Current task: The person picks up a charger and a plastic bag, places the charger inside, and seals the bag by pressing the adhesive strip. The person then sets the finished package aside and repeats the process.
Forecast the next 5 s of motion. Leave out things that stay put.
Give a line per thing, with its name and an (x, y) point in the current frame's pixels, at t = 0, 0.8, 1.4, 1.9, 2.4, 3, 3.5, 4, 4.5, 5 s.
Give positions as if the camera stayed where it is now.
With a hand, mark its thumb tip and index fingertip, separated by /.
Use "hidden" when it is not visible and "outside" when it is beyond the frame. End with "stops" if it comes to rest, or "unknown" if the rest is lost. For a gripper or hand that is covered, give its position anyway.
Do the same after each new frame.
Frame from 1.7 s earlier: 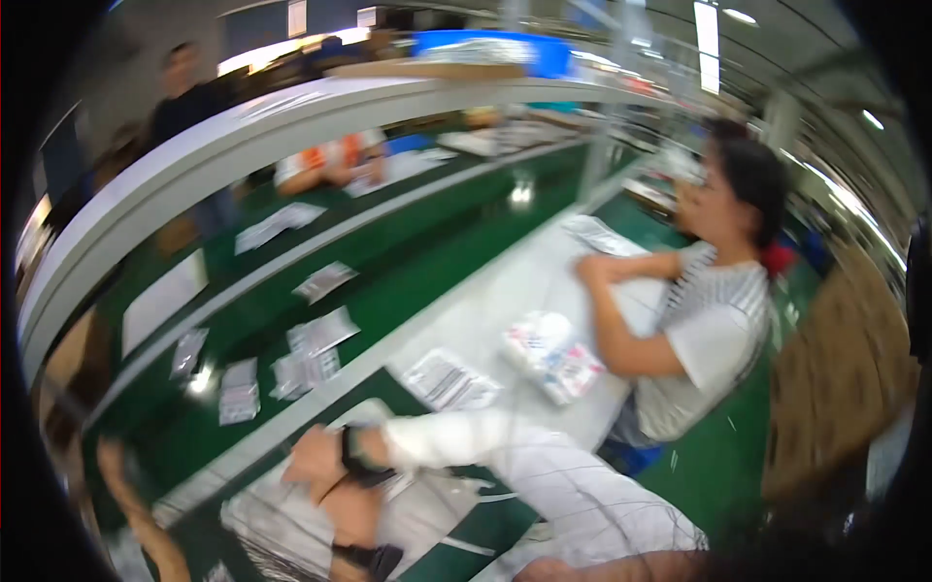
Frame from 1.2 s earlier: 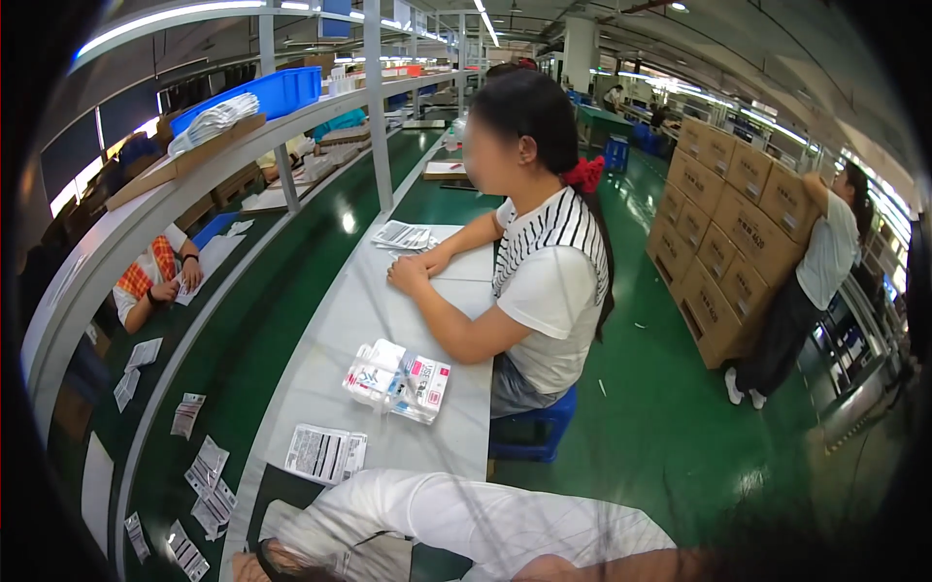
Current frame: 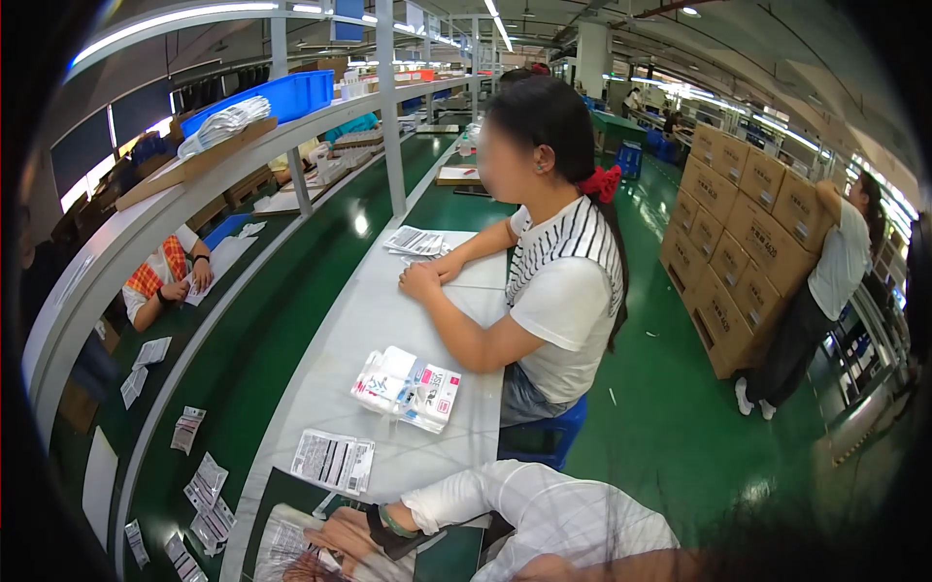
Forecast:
printed plastic bag with charger: (287, 547) (316, 570) (321, 569) (330, 564) (335, 566) (336, 565) (337, 563) (334, 563) stops
left hand: (324, 549)/(317, 540) outside/(310, 572) outside/(307, 571) outside outside outside outside outside outside outside
right hand: (342, 561)/(313, 538) (347, 570)/(341, 562) (350, 571)/(347, 564) (354, 544)/(329, 553) (356, 533)/(334, 549) (353, 533)/(332, 553) (363, 516)/(342, 541) (352, 513)/(336, 547) (347, 518)/(333, 551) (350, 563)/(344, 566)

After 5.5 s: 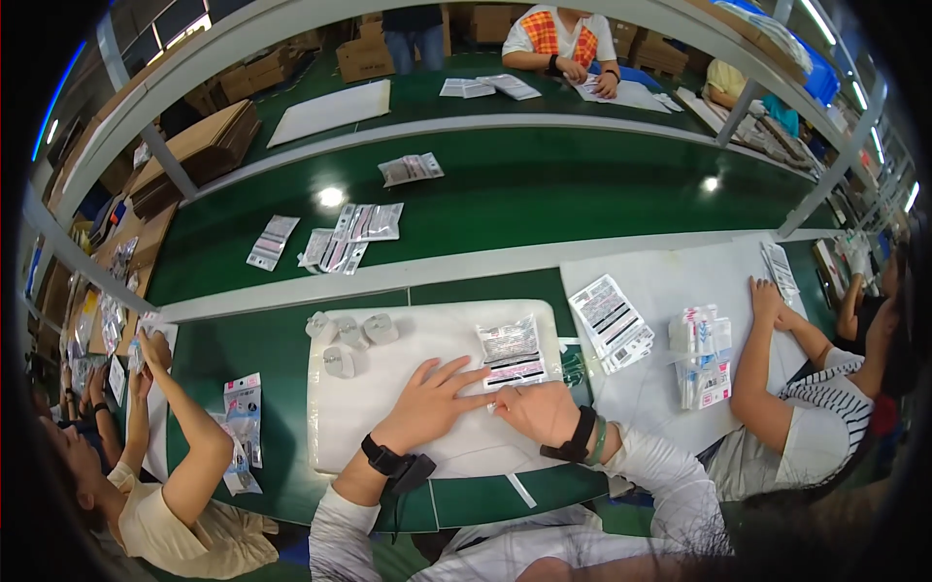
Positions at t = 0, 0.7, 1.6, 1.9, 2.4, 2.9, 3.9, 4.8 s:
printed plastic bag with charger: (513, 361) (515, 360) (512, 361) (513, 360) (516, 358) (521, 349) (510, 346) (520, 233)
white adhesive backing strip: (492, 407) (638, 372) hidden hidden hidden hidden hidden (593, 332)
left hand: (453, 404)/(489, 399) (453, 400)/(492, 395) (452, 402)/(487, 380) (451, 403)/(485, 381) (482, 401)/(483, 380) (485, 395)/(486, 373) (466, 382)/(469, 377) (461, 392)/(467, 382)
right hand: (492, 412)/(505, 405) (645, 344)/(646, 348) (549, 365)/(523, 361) (561, 360)/(530, 359) (549, 383)/(539, 361) (542, 371)/(537, 350) (510, 323)/(501, 292) (601, 285)/(586, 287)

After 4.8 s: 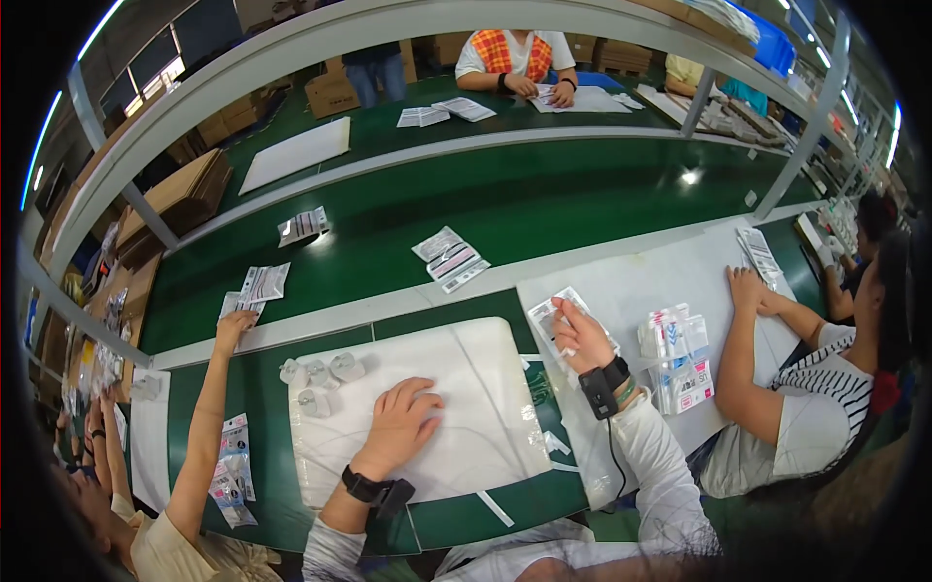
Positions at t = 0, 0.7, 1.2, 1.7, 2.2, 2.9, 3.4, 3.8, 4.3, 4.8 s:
white adhesive backing strip: (565, 346) (559, 356) (574, 327) (562, 346) (558, 358) (548, 351) (534, 385) (527, 402) (532, 401) (531, 410)
white adhesive backing strip: (555, 442) (555, 442) (555, 442) hidden hidden (507, 359) (506, 354) hidden hidden hidden
left hand: (434, 418)/(437, 407) (513, 360)/(511, 357) (549, 345)/(543, 336) (545, 461)/(547, 446) (551, 464)/(553, 458) (523, 367)/(522, 360) (517, 353)/(516, 349) (521, 354)/(523, 344) (515, 365)/(519, 332) (484, 456)/(484, 421)
right hand: (568, 297)/(553, 301) (575, 301)/(566, 317) (557, 305)/(537, 322) (577, 302)/(568, 327) (572, 301)/(567, 325) (543, 317)/(539, 343) (527, 334)/(523, 352) (517, 351)/(512, 365) (518, 350)/(511, 365) (525, 354)/(522, 379)

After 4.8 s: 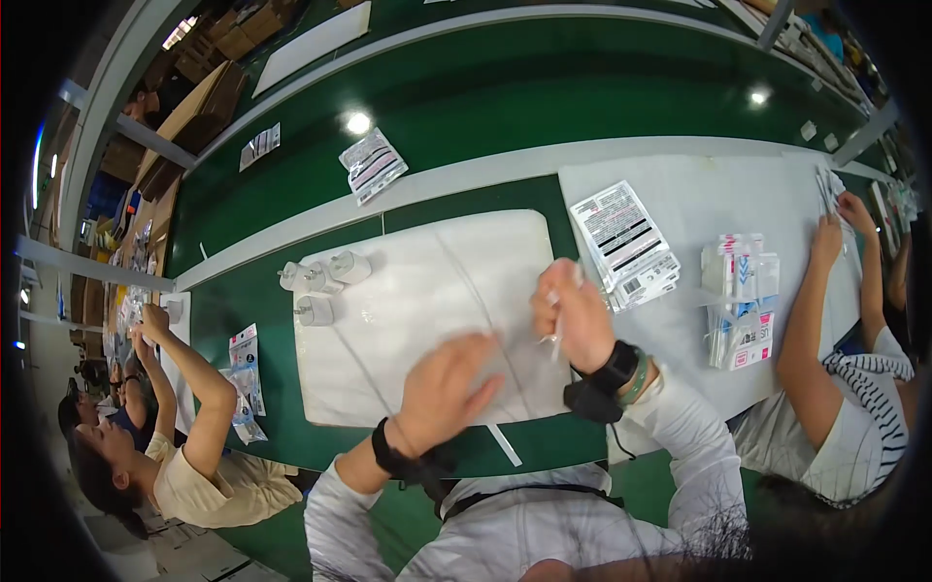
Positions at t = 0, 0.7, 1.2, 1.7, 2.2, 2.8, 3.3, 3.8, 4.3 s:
white adhesive backing strip: (556, 332) (569, 307) (541, 371) (552, 327) (556, 330) (581, 263) (619, 243) (627, 318) (777, 294)
white adhesive backing strip: (504, 444) (477, 443) (510, 363) (513, 335) (543, 308) hidden hidden hidden hidden
white adhesive backing strip: (594, 396) (594, 396) (594, 396) (594, 396) (594, 396) (594, 396) (591, 379) (663, 362) hidden
left hand: (495, 381)/(497, 341) (476, 476)/(494, 464) (504, 360)/(520, 354) (503, 317)/(502, 312) (516, 288)/(512, 282) (556, 367)/(553, 353) (559, 372)/(557, 360) (616, 319)/(609, 312) (622, 346)/(635, 330)
right hand: (557, 261)/(551, 292) (569, 242)/(573, 279) (512, 317)/(499, 343) (541, 269)/(536, 294) (529, 281)/(519, 299) (591, 222)/(591, 237) (604, 224)/(612, 237) (645, 272)/(621, 293) (776, 297)/(764, 275)

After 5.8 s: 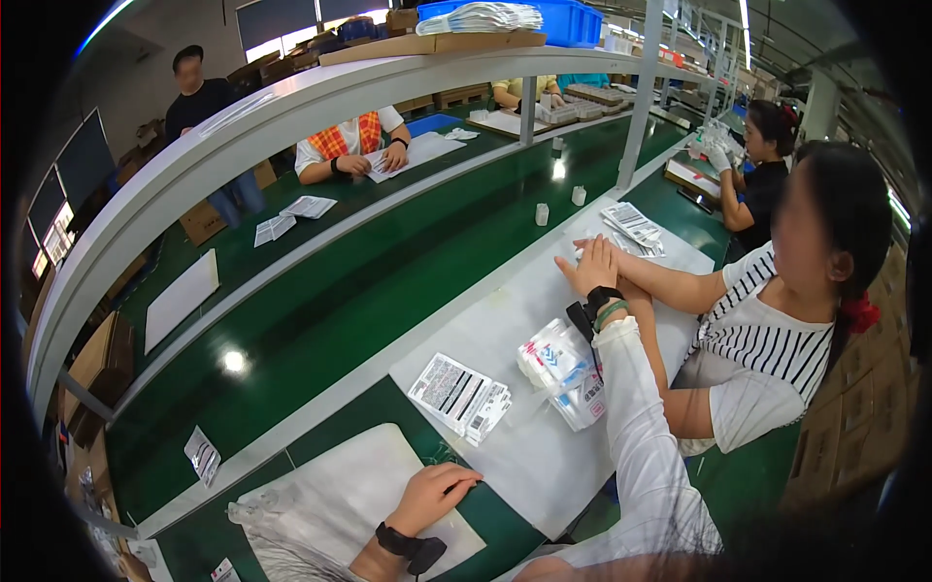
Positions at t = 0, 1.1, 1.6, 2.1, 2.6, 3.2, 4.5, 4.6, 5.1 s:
printed plastic bag: (453, 393) (453, 393) (453, 393) (453, 393) (453, 393) (453, 393) (392, 457) stops
left hand: (471, 483)/(479, 477) (467, 486)/(473, 482) (464, 486)/(471, 482) (463, 490)/(470, 486) (452, 490)/(461, 483) (415, 560)/(395, 523) (416, 486)/(398, 471) (420, 485)/(404, 468) (407, 485)/(410, 469)
right hand: (557, 260)/(591, 238) (592, 307)/(599, 284) (601, 320)/(598, 304) (614, 461)/(609, 447) (580, 484)/(568, 463) (462, 455)/(437, 419) (391, 449)/(374, 440) (393, 447)/(378, 440) (398, 458)/(367, 458)

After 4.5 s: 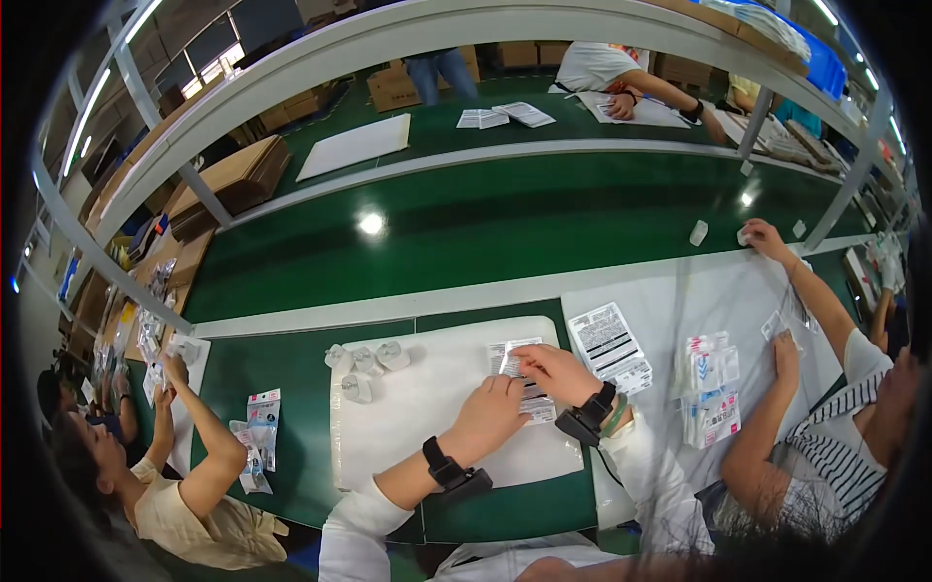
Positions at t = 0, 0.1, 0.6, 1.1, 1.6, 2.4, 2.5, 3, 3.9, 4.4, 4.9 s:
white USB charger: (392, 356) (392, 356) (392, 356) (392, 356) (392, 356) (501, 332) (516, 338) (511, 421) hidden hidden hidden
left hand: (523, 416)/(518, 393) (525, 416)/(522, 393) (516, 411)/(527, 398) (499, 446)/(513, 428) (520, 391)/(523, 379) (526, 401)/(526, 386) (523, 401)/(525, 385) (522, 395)/(525, 389) (520, 376)/(524, 365) (507, 391)/(512, 376) (483, 419)/(500, 400)
right hand: (523, 370)/(512, 355) (525, 370)/(514, 357) (520, 382)/(493, 367) (543, 433)/(495, 366) (487, 357)/(478, 337) (535, 340)/(525, 316) (539, 355)/(529, 330) (539, 437)/(523, 418) (545, 397)/(542, 375) (549, 402)/(539, 384) (559, 407)/(542, 387)

